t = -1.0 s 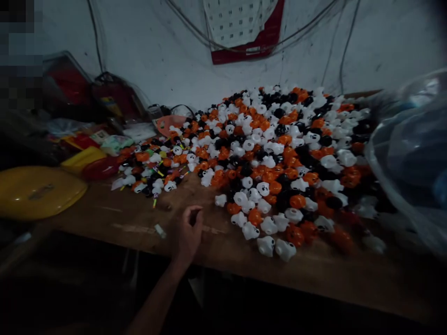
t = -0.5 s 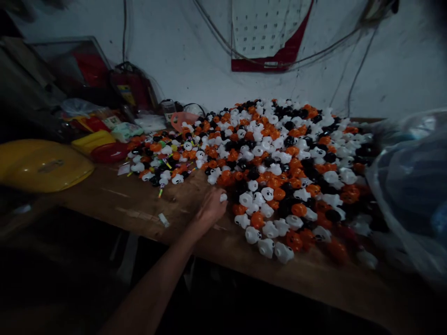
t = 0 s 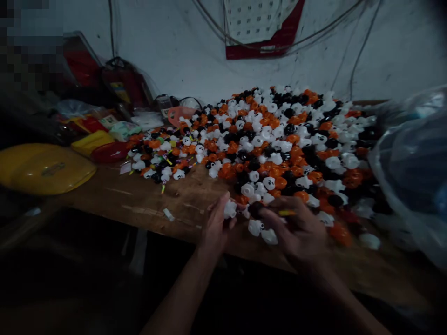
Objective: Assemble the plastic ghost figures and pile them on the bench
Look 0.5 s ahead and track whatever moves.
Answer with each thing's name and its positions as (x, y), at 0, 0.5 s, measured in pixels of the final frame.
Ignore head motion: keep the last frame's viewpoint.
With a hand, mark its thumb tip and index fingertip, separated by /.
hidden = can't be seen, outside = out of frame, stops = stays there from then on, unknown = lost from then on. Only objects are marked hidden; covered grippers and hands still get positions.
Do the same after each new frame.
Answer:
white plastic ghost: (230, 209) (220, 216)
black figure on a stick: (256, 210) (237, 222)
left hand: (230, 193)/(234, 202) (218, 203)/(221, 209)
right hand: (270, 213)/(274, 206) (248, 231)/(245, 221)

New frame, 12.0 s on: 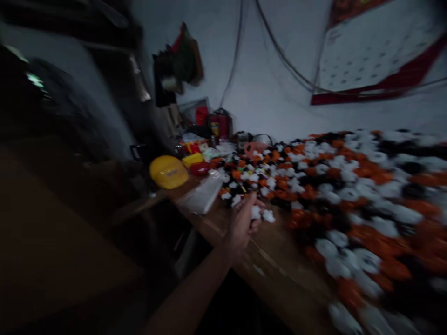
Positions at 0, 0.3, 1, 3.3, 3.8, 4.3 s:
white plastic ghost: (268, 216) (268, 216) (268, 216) (268, 216) (280, 230) (298, 253)
white plastic ghost: (256, 213) (276, 250) (286, 277) hidden hidden hidden
yellow figure on a stick: hidden (329, 275) (301, 284) hidden hidden hidden
left hand: (257, 195)/(261, 207) (275, 229)/(282, 242) (287, 253)/(295, 275) (233, 219)/(232, 212) (272, 221)/(280, 220) (302, 244)/(306, 252)

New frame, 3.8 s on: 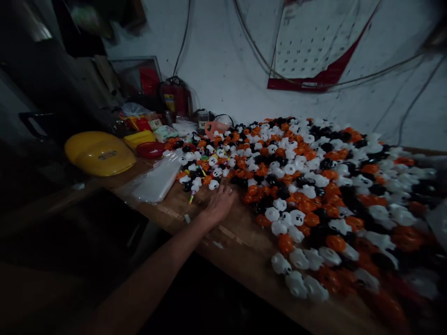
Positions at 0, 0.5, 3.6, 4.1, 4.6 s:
white plastic ghost: (237, 206) (250, 223) hidden hidden hidden
left hand: (230, 199)/(237, 197) (254, 215)/(257, 221) (218, 171)/(216, 170) (216, 183)/(212, 178) (212, 195)/(216, 194)

